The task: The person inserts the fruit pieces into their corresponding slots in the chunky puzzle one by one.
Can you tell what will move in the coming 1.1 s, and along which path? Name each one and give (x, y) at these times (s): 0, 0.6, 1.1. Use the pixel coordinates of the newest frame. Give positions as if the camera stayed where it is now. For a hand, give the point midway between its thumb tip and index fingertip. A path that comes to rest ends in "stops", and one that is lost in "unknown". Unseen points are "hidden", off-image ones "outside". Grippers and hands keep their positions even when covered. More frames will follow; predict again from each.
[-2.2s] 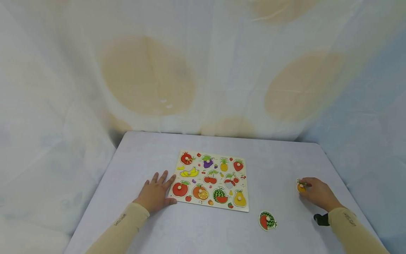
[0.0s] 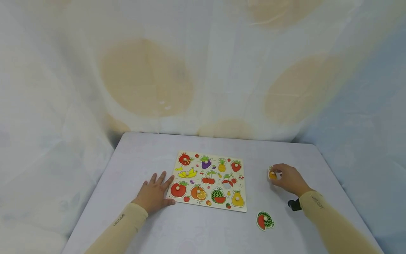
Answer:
pineapple puzzle piece: (272, 174) (236, 164) (222, 165)
right hand: (271, 176) (235, 168) (222, 168)

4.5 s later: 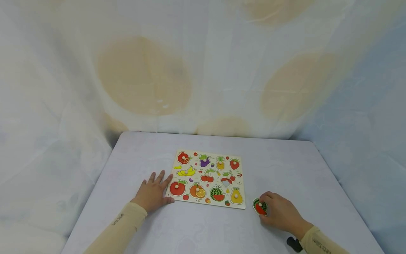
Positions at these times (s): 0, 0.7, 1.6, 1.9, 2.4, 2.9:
watermelon puzzle piece: (261, 207) (229, 191) (218, 194) stops
right hand: (260, 210) (229, 195) (218, 197) stops

